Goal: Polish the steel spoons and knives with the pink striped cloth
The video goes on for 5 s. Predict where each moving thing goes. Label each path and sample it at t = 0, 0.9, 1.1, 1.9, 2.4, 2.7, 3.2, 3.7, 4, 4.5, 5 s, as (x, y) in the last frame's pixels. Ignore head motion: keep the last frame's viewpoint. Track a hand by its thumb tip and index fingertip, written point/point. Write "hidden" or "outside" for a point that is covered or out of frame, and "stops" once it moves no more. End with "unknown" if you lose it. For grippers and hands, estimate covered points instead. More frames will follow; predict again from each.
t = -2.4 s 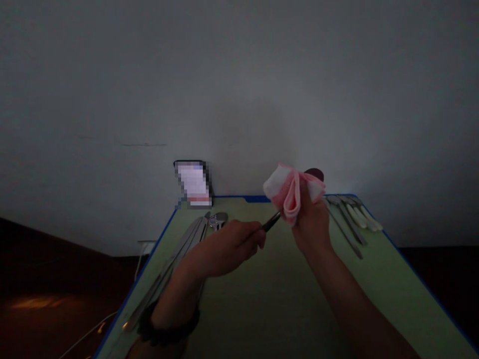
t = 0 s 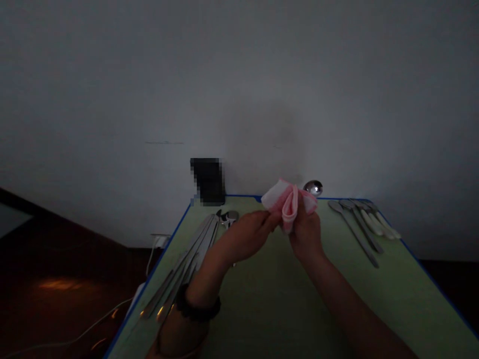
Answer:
pink striped cloth: (289, 201) (276, 217) (276, 217) (285, 205) (297, 199) (283, 211) (285, 227) (289, 214) (287, 210) (299, 216) (299, 216)
round steel soup spoon: (289, 209) (283, 220) (282, 221) (289, 217) (280, 215) (269, 214) (291, 202) (335, 199) (367, 218) (364, 214) (360, 211)
left hand: (277, 216)/(274, 231) (236, 208)/(231, 202) (236, 209)/(230, 202) (278, 246)/(270, 264) (268, 225)/(254, 244) (259, 219)/(247, 236) (276, 219)/(265, 235) (301, 235)/(295, 239) (299, 246)/(305, 228) (327, 265)/(324, 244) (326, 265)/(322, 242)
right hand: (300, 197)/(287, 203) (284, 210)/(279, 217) (284, 210)/(279, 217) (298, 199)/(288, 203) (304, 194)/(299, 204) (290, 201)/(282, 206) (296, 203)/(281, 202) (333, 194)/(329, 207) (367, 223)/(368, 231) (365, 216)/(366, 221) (359, 214)/(361, 218)

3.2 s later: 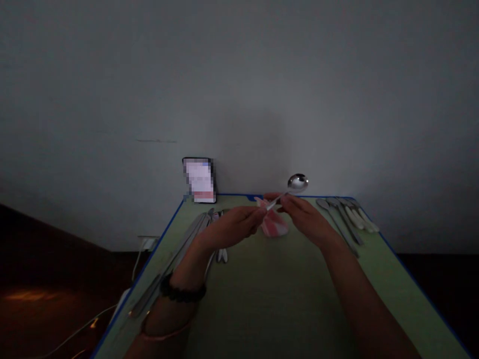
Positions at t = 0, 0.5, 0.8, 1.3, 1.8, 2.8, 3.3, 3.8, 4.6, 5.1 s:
pink striped cloth: (273, 221) (278, 210) (276, 208) (288, 213) (288, 213) (288, 213) (288, 213) (274, 210) (289, 204) (306, 208)
round steel soup spoon: (279, 198) (318, 195) (349, 213) (348, 210) (344, 208) (344, 208) hidden hidden hidden hidden
steel spoon: hidden (224, 231) (224, 231) (224, 231) (224, 231) (224, 231) (224, 231) (224, 232) (240, 217) (249, 209)
left hand: (265, 214)/(255, 230) (289, 229)/(283, 234) (288, 241)/(293, 224) (313, 258)/(311, 238) (312, 258)/(309, 237) unknown
right hand: (283, 199)/(270, 199) (317, 190)/(313, 203) (349, 218)/(350, 225) (348, 213)/(349, 217) (343, 211)/(345, 214) (341, 210)/(346, 213) (323, 219)/(322, 211) (276, 225)/(281, 217) (295, 210)/(292, 210) (308, 201)/(311, 204)

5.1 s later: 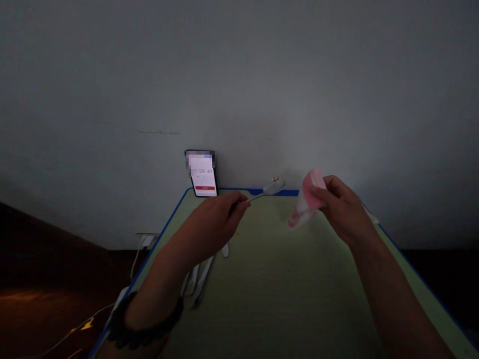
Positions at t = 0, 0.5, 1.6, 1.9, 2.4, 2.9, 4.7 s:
pink striped cloth: (309, 196) (279, 189) (291, 256) (288, 203) (299, 198) (296, 236) (302, 203)
steel spoon: (253, 197) (253, 207) (267, 236) (270, 212) (286, 216) (266, 229) (283, 226)
left hand: (248, 204)/(248, 208) (263, 210)/(263, 213) (269, 243)/(266, 246) (266, 219)/(264, 224) (286, 224)/(283, 226) (269, 236)/(263, 237) (292, 231)/(292, 225)
right hand: (312, 189)/(314, 191) (286, 208)/(284, 214) (294, 245)/(291, 249) (296, 197)/(292, 200) (298, 201)/(295, 204) (299, 235)/(290, 235) (301, 205)/(284, 224)

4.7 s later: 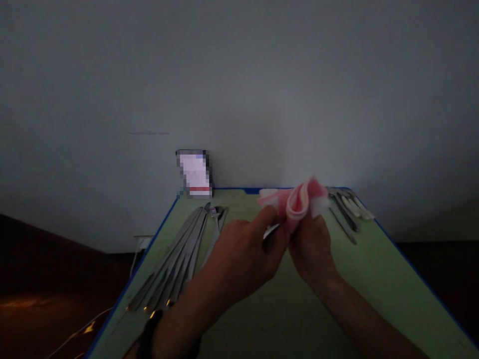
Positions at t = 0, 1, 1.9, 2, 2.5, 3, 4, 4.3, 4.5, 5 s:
pink striped cloth: (296, 202) (294, 207) (284, 224) (283, 231) (285, 242) (297, 259) (296, 197) (294, 202) (302, 200) (293, 255)
steel spoon: (275, 226) (268, 231) (254, 221) (256, 224) (257, 232) (260, 241) (279, 218) (272, 213) (279, 218) (265, 225)
left hand: (284, 232)/(285, 225) (272, 231)/(268, 248) (249, 227)/(233, 241) (250, 230)/(231, 244) (264, 239)/(247, 250) (253, 248)/(248, 251) (279, 229)/(276, 237) (261, 227)/(260, 226) (254, 241)/(247, 250) (243, 209)/(242, 217)
right hand: (293, 205)/(277, 224) (297, 200)/(294, 227) (298, 220)/(276, 202) (295, 231)/(269, 212) (284, 237)/(282, 238) (300, 257)/(285, 251) (311, 189)/(294, 203) (303, 195)/(297, 203) (310, 193)/(303, 196) (288, 249)/(285, 250)

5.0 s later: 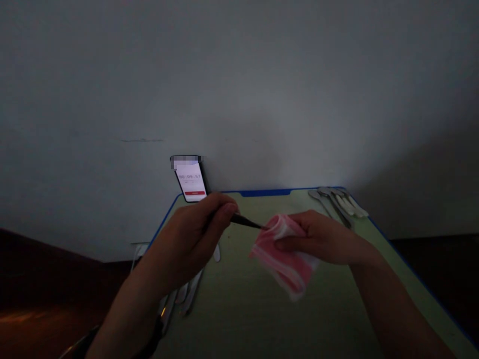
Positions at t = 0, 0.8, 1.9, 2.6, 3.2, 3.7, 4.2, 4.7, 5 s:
pink striped cloth: (284, 254) (277, 203) (281, 222) (278, 206) (283, 203) (254, 258) (265, 256) (262, 258) (253, 254)
steel spoon: (256, 225) (255, 216) hidden (256, 211) (282, 208) (261, 217) (238, 227) (225, 217) (247, 225)
left hand: (233, 211)/(234, 219) (247, 219)/(233, 239) unknown
right hand: (279, 248)/(277, 250) (292, 193)/(279, 193) (284, 216)/(278, 222) (286, 198)/(278, 205) (288, 199)/(282, 220) (249, 249)/(259, 263) (262, 248)/(273, 261) (258, 253)/(256, 256) (270, 242)/(261, 214)

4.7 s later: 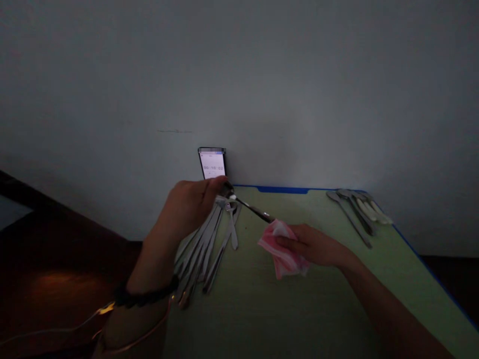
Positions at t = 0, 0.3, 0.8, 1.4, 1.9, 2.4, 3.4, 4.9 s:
pink striped cloth: (283, 248) (275, 243) (284, 247) (292, 245) (279, 240) (272, 227) (318, 165) (306, 185)
steel spoon: (249, 206) (271, 215) (337, 216) (331, 202) stops
steel spoon: (232, 225) (232, 225) (232, 225) (232, 225) (235, 226) (235, 229) (254, 189) (271, 199)
left hand: (226, 183)/(225, 192) (249, 192)/(250, 201) (289, 227)/(288, 222) (296, 224)/(296, 223) (243, 208)/(234, 209) (237, 222)/(230, 220) (257, 196)/(258, 215) (271, 205)/(271, 222)
right hand: (278, 244)/(275, 247) (292, 234)/(283, 207) (340, 222)/(332, 214) (331, 213)/(324, 207) (286, 241)/(285, 220) (289, 238)/(282, 215) (345, 166)/(338, 165) (329, 180)/(298, 171)

